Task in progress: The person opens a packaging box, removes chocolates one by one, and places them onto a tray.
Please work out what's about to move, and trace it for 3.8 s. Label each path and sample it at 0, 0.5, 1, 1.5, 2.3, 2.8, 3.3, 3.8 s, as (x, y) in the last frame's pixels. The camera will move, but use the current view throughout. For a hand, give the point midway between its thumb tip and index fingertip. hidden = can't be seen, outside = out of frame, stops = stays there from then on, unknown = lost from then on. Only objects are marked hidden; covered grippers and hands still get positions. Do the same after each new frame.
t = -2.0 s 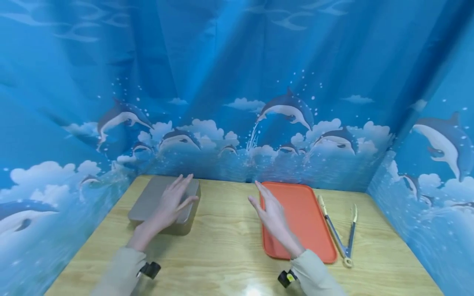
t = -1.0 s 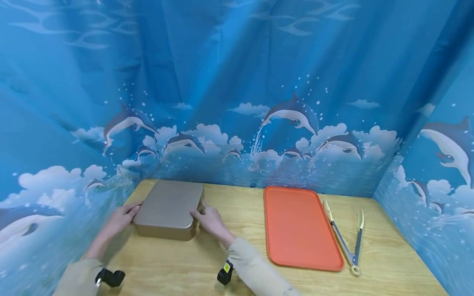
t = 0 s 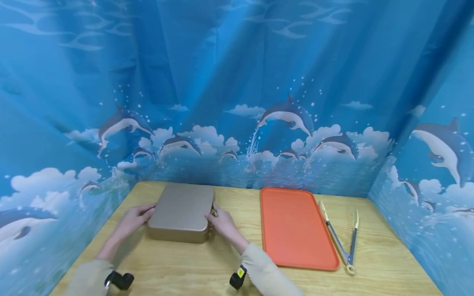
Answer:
square gold tin box with compartments: (182, 220) (200, 221) (217, 223) (230, 226) (234, 229) stops
square gold tin lid: (182, 206) (200, 208) (217, 210) (230, 212) (234, 216) stops
left hand: (155, 207) (173, 208) (190, 209) (202, 212) stops
right hand: (209, 207) (226, 210) (244, 212) (256, 216) (261, 219) (263, 218) (262, 219) (263, 215)

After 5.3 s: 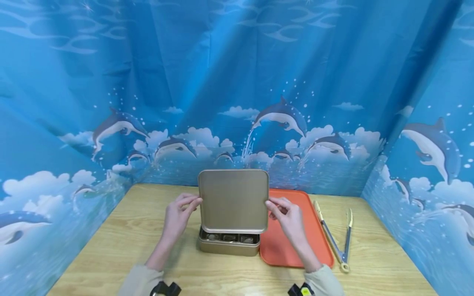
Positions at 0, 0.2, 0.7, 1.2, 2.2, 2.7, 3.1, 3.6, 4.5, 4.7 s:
square gold tin lid: (234, 201) (234, 205) (232, 214) (222, 212) (155, 218) (151, 229) (159, 228) stops
left hand: (200, 199) (202, 201) (202, 208) (193, 208) (125, 214) (124, 224) (131, 223) (138, 216) (200, 202) (206, 204)
right hand: (266, 200) (263, 203) (262, 209) (251, 207) (180, 218) (175, 233) (177, 236) (176, 229) (258, 189) (282, 189)

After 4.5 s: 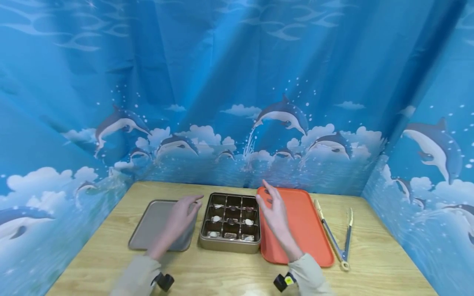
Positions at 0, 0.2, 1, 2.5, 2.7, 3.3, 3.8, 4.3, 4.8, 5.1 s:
metal tongs with cream tips: (338, 238) (338, 238) (338, 238) (344, 222) (338, 221) (322, 213) (303, 202) (280, 185) (253, 176) (239, 174)
left hand: (202, 200) (208, 202) (213, 210) stops
right hand: (259, 188) (283, 188) (342, 217) (333, 208) (325, 206) (305, 194) (282, 190) (259, 180) (233, 182) (224, 185)

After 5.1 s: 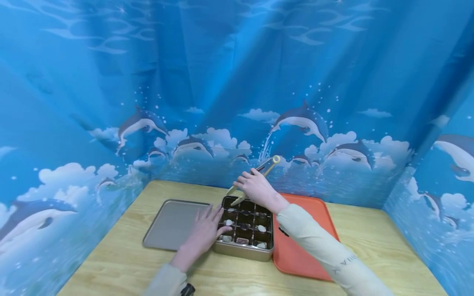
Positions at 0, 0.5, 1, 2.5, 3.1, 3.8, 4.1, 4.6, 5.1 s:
metal tongs with cream tips: (255, 178) (242, 180) (243, 182) (311, 183) (312, 186) (296, 180) (276, 181) (260, 182) (255, 187)
white oval chocolate: (231, 210) hidden hidden (281, 196) (282, 203) stops
right hand: (238, 189) (232, 192) (233, 195) (292, 187) (293, 187) (275, 183) (258, 189) (250, 193) (249, 199)

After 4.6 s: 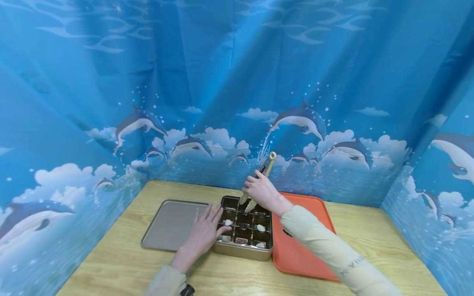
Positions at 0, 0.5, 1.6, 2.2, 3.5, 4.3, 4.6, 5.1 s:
metal tongs with cream tips: (258, 182) (254, 186) (315, 182) (325, 189) (307, 182) (273, 188) (273, 190) (290, 188)
dark round chocolate: hidden hidden (281, 193) (296, 202) stops
right hand: (249, 193) (248, 198) (294, 187) (308, 192) (285, 188) (265, 200) (265, 202) (271, 196)

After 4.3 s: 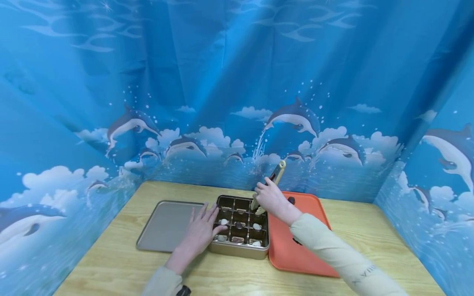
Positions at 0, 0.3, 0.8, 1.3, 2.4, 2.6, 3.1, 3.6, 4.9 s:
metal tongs with cream tips: (269, 187) (269, 189) (285, 187) (323, 184) (341, 190) (341, 189) (313, 184) (264, 185) (236, 194)
dark brown chocolate: hidden hidden hidden (286, 194) (307, 203) stops
right hand: (261, 199) (261, 201) (266, 195) (300, 187) (319, 192) (317, 190) (290, 186) (244, 192) (225, 206)

